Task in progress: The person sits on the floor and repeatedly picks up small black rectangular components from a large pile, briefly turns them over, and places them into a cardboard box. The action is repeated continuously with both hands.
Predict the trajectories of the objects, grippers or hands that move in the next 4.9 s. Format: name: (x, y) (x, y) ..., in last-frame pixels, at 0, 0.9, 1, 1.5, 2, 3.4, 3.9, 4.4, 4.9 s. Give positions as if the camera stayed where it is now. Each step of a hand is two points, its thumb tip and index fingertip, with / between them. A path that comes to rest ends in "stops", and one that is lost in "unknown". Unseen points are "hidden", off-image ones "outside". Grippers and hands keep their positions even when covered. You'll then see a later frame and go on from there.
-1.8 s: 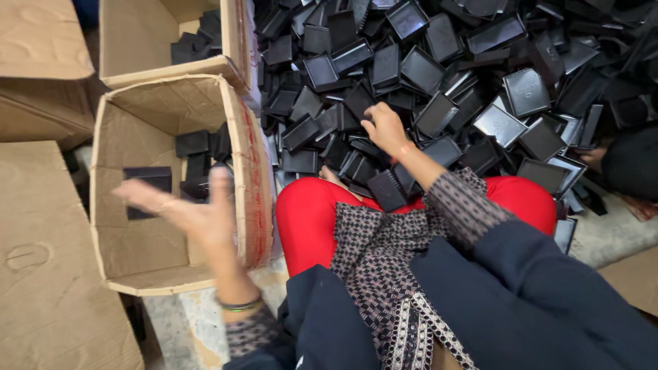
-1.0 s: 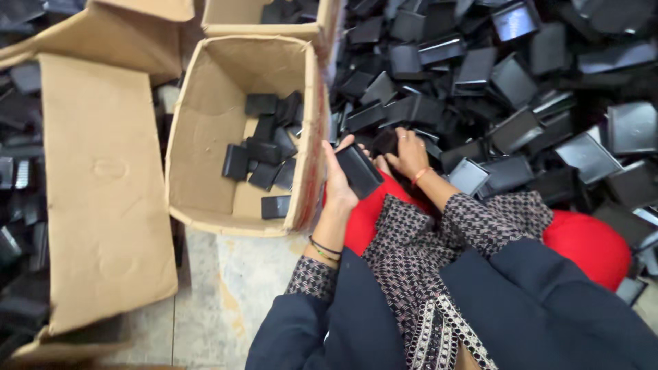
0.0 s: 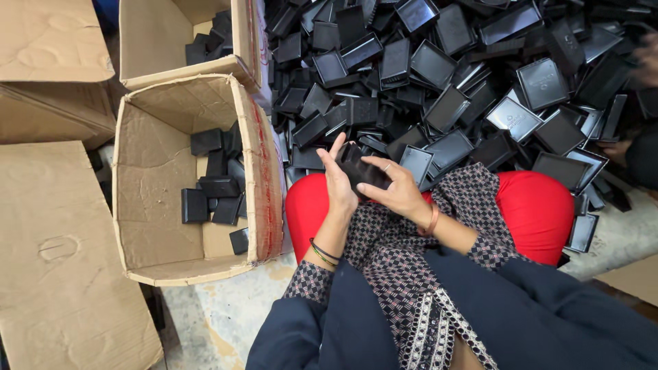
black plastic case: (360, 173) (364, 165) (377, 173) (169, 202) (204, 200) stops
black plastic case: hidden hidden hidden (414, 166) (351, 172) (367, 155) (357, 173) (376, 185) (371, 172)
left hand: (320, 152)/(342, 135) (372, 186)/(364, 172) (380, 194)/(370, 179) (295, 184)/(306, 172) (356, 158)/(352, 144) (335, 134)/(358, 129) (349, 143)/(363, 147) (359, 161)/(367, 169) (337, 161)/(353, 152)
right hand: (361, 190)/(365, 161) (383, 168)/(378, 155) (377, 166)/(371, 158) (424, 155)/(426, 149) (390, 177)/(400, 156) (374, 177)/(372, 154) (374, 191)/(373, 167) (384, 200)/(386, 176) (373, 202)/(382, 171)

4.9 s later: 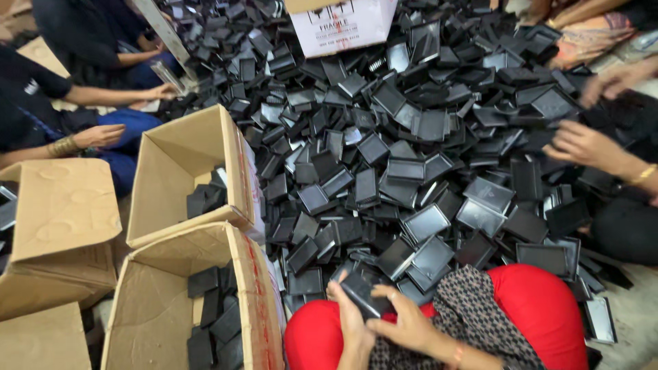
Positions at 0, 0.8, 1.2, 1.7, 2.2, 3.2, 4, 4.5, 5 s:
black plastic case: (365, 293) (364, 296) (365, 286) (366, 288) (373, 295) (204, 353) outside stops
black plastic case: hidden hidden hidden hidden hidden (422, 248) (375, 284) (374, 282) (367, 308)
left hand: (331, 286)/(345, 273) (329, 283)/(343, 276) (331, 273)/(348, 261) (337, 275)/(353, 261) (344, 280)/(363, 269) (266, 324)/(236, 332) (365, 278)/(362, 272) (336, 260)/(357, 246) (347, 285)/(345, 294)
right hand: (373, 327)/(375, 291) (374, 330)/(371, 294) (372, 304)/(370, 272) (371, 309)/(365, 281) (375, 319)/(371, 290) (428, 237)/(427, 235) (392, 282)/(391, 268) (387, 306)/(383, 278) (382, 331)/(378, 306)

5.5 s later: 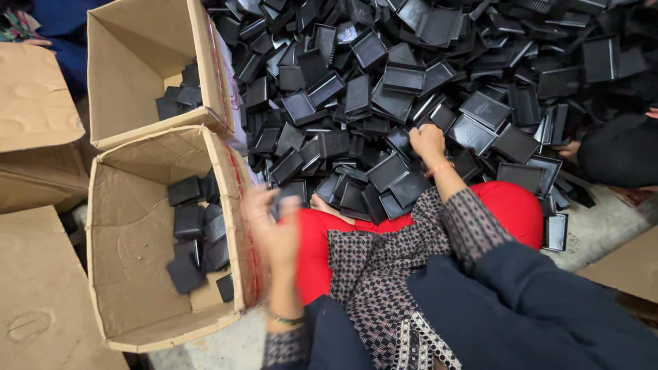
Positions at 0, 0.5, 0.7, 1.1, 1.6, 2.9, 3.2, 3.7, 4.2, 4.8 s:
black plastic case: (185, 273) (205, 290) stops
black plastic case: (407, 142) (334, 206) (337, 224) (369, 205) (356, 198) hidden hidden hidden hidden hidden
black plastic case half: hidden (366, 126) (370, 129) (380, 169) hidden hidden hidden hidden hidden hidden
black plastic case: hidden hidden hidden hidden hidden (294, 217) (313, 200) (352, 195) (260, 228) hidden
black plastic case half: hidden hidden hidden hidden hidden (322, 144) (338, 150) (355, 190) hidden hidden
left hand: (292, 204)/(277, 199) (325, 186)/(320, 178) (324, 196)/(331, 194) (358, 166)/(374, 166) (321, 173)/(350, 171) (252, 196)/(278, 181) (276, 182)/(301, 167) (314, 175)/(342, 171) (248, 229)/(243, 230) (351, 168)/(355, 157)
right hand: (409, 125)/(416, 135) (365, 132)/(369, 118) (370, 145)/(379, 138) (382, 194)/(385, 162) (365, 230)/(366, 191) (332, 156)/(316, 126) (337, 166)/(343, 137) (354, 217)/(351, 177) (365, 171)/(362, 154) (363, 187)/(361, 180)

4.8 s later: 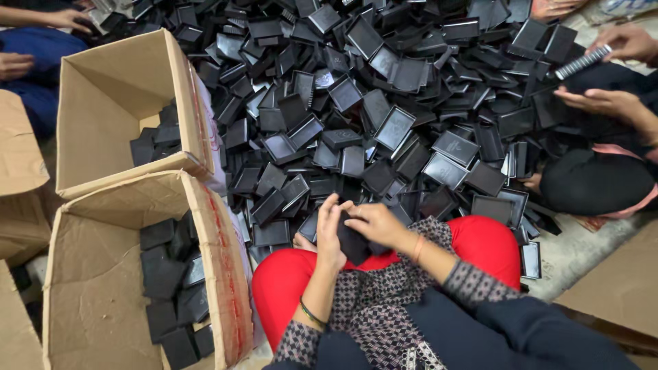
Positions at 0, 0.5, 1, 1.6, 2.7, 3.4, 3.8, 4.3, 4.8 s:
black plastic case: (353, 238) (341, 256) (350, 236) (337, 254) hidden hidden hidden hidden hidden
black plastic case half: hidden (376, 143) (356, 220) hidden hidden hidden hidden hidden hidden
black plastic case: hidden hidden hidden hidden (322, 230) (363, 229) (342, 237) (345, 251) (177, 289)
left hand: (335, 209)/(338, 197) (315, 219)/(339, 222) (313, 203)/(331, 191) (321, 231)/(316, 237) (301, 203)/(311, 206) (343, 199)/(351, 199) (296, 213)/(323, 205) (333, 229)/(326, 239) (187, 275)/(162, 281)
right hand: (347, 228)/(345, 220) (383, 152)/(382, 142) (361, 237)/(359, 215) (349, 273)/(347, 253) (322, 145)/(332, 126) (369, 246)/(377, 222) (352, 258)/(348, 233) (358, 266)/(358, 246) (406, 168)/(418, 139)

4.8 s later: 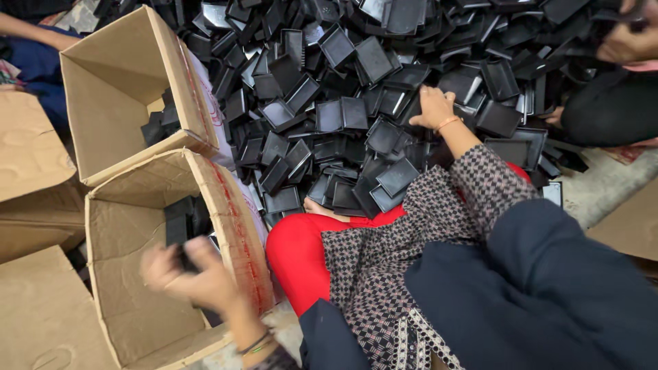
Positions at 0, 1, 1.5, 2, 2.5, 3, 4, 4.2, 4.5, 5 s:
black plastic case: hidden (321, 221) (354, 202) (342, 194) (328, 218) (162, 261) (181, 277) stops
black plastic case half: hidden (371, 146) (352, 177) hidden hidden hidden hidden hidden hidden hidden
black plastic case: hidden hidden hidden hidden hidden (272, 172) (296, 222) (317, 209) (318, 210) (303, 221)
black plastic case half: hidden hidden hidden hidden hidden hidden (297, 179) (315, 201) (316, 205) hidden
left hand: (196, 244)/(173, 251) (303, 200)/(306, 196) (316, 177)/(332, 168) (329, 183)/(319, 170) (322, 211)/(314, 202) (234, 250)/(189, 244) (243, 218)/(272, 194) (271, 200)/(295, 180) (270, 204)/(293, 183) (291, 213)/(275, 195)
right hand: (409, 118)/(419, 85) (370, 153)/(372, 140) (359, 200)/(362, 167) (348, 213)/(346, 186) (346, 217)/(338, 209) (271, 185)/(268, 178) (317, 191)/(310, 169) (318, 218)/(309, 194) (317, 219)/(309, 195) (315, 223)/(305, 210)

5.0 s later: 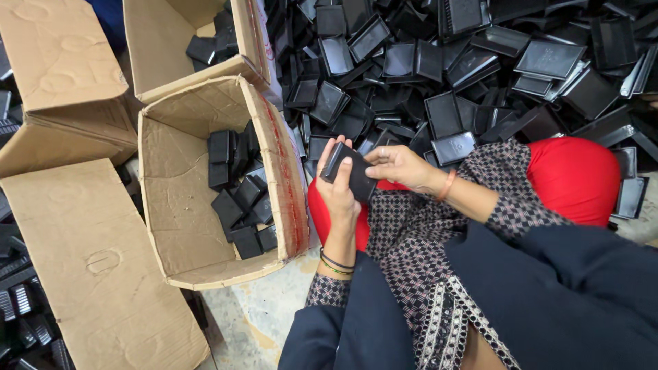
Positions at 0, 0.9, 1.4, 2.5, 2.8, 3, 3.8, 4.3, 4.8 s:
black plastic case: (350, 172) (211, 171) (211, 171) (211, 171) (211, 171) (211, 171) hidden hidden hidden
black plastic case: hidden (329, 172) (333, 207) (379, 153) (372, 165) (316, 175) (216, 170) stops
black plastic case half: hidden hidden hidden hidden hidden hidden (344, 183) (338, 214) (360, 195)
left hand: (348, 158)/(333, 138) (313, 171)/(281, 156) (306, 184)/(312, 177) (374, 147)/(362, 130) (378, 156)/(365, 132) (329, 168)/(321, 153) (316, 164)/(330, 149) (324, 199)/(322, 188) (343, 169)/(351, 164)
right hand: (369, 174)/(359, 159) (316, 154)/(316, 149) (346, 128)/(345, 120) (389, 179)/(388, 149) (386, 178)/(379, 164) (386, 167)/(384, 154) (377, 132)/(378, 118) (292, 107)/(268, 97) (410, 121)/(387, 93)

